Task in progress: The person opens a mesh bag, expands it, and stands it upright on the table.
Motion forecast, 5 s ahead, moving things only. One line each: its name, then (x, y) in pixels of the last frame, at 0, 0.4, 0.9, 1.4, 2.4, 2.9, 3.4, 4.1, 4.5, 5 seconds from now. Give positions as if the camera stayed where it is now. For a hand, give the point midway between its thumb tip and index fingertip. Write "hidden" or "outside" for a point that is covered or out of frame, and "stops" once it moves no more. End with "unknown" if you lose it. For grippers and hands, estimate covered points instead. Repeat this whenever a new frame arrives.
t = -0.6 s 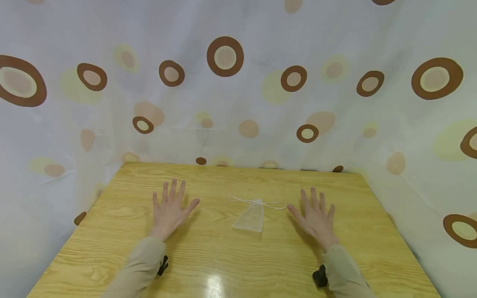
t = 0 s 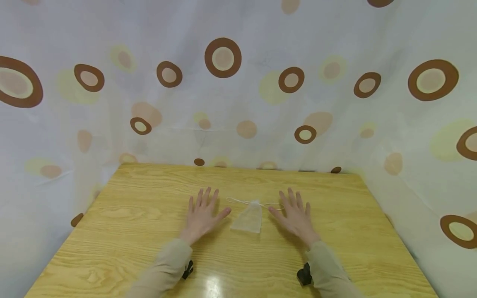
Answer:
translucent white mesh drawstring bag: (250, 219) (250, 219) (252, 220) (248, 218) (244, 207) (242, 215) (242, 217) (255, 224) stops
left hand: (229, 197) (248, 203) (251, 215) (244, 212) (243, 191) (249, 191) (248, 192) (251, 196) stops
right hand: (280, 197) (272, 199) (271, 202) (266, 199) (258, 190) (256, 192) (255, 191) (258, 193) stops

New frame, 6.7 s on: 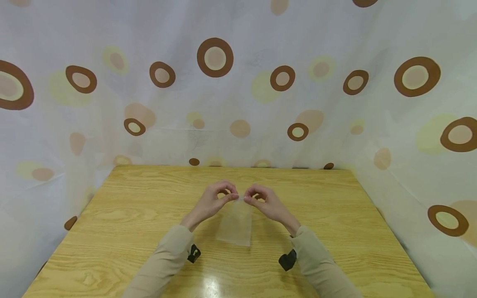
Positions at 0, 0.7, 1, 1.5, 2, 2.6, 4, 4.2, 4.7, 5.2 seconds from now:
translucent white mesh drawstring bag: (236, 223) (244, 225) (234, 226) (235, 224) (249, 229) (241, 221) (246, 224) (240, 226) (238, 224) (237, 231)

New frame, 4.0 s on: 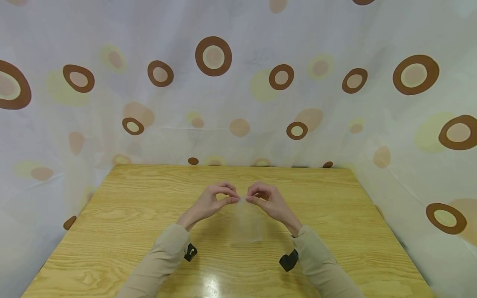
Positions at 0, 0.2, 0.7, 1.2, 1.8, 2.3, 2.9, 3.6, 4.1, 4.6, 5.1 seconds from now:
translucent white mesh drawstring bag: (245, 223) (239, 225) (237, 223) (236, 230) (222, 226) (227, 227) (247, 232) (236, 230) (247, 238) (246, 236) (242, 237)
left hand: (244, 199) (243, 199) (244, 196) (244, 197) (238, 195) (239, 194) (244, 204) (244, 202) (244, 208) (242, 210) (238, 212)
right hand: (252, 196) (252, 198) (251, 199) (251, 201) (250, 203) (246, 199) (249, 198) (248, 205) (252, 207) stops

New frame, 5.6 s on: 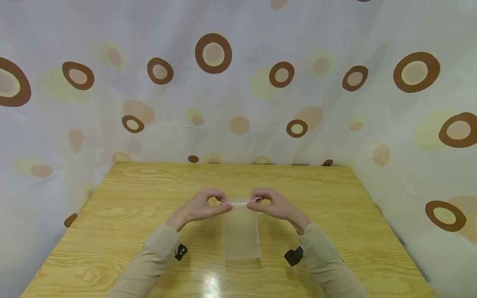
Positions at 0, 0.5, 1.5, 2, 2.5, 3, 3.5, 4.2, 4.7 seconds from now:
translucent white mesh drawstring bag: (241, 230) (242, 229) (245, 198) (237, 197) (238, 204) (239, 210) (240, 213) (244, 217) (243, 219)
left hand: (235, 207) (236, 207) (231, 192) (230, 178) (235, 188) (243, 189) (241, 193) (245, 194) (244, 195)
right hand: (255, 205) (257, 204) (261, 199) (259, 199) (262, 201) (259, 196) (255, 195) stops

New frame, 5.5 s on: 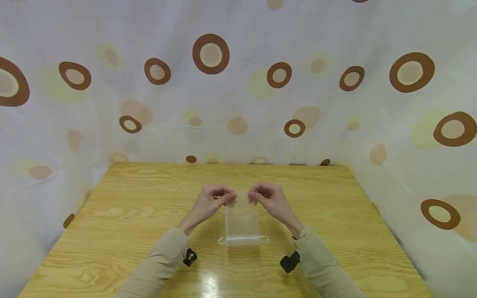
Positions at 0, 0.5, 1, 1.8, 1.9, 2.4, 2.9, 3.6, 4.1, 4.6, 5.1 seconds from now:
translucent white mesh drawstring bag: (242, 220) (244, 219) (246, 217) (247, 220) (245, 219) (248, 218) (246, 216) (241, 211) (238, 211) stops

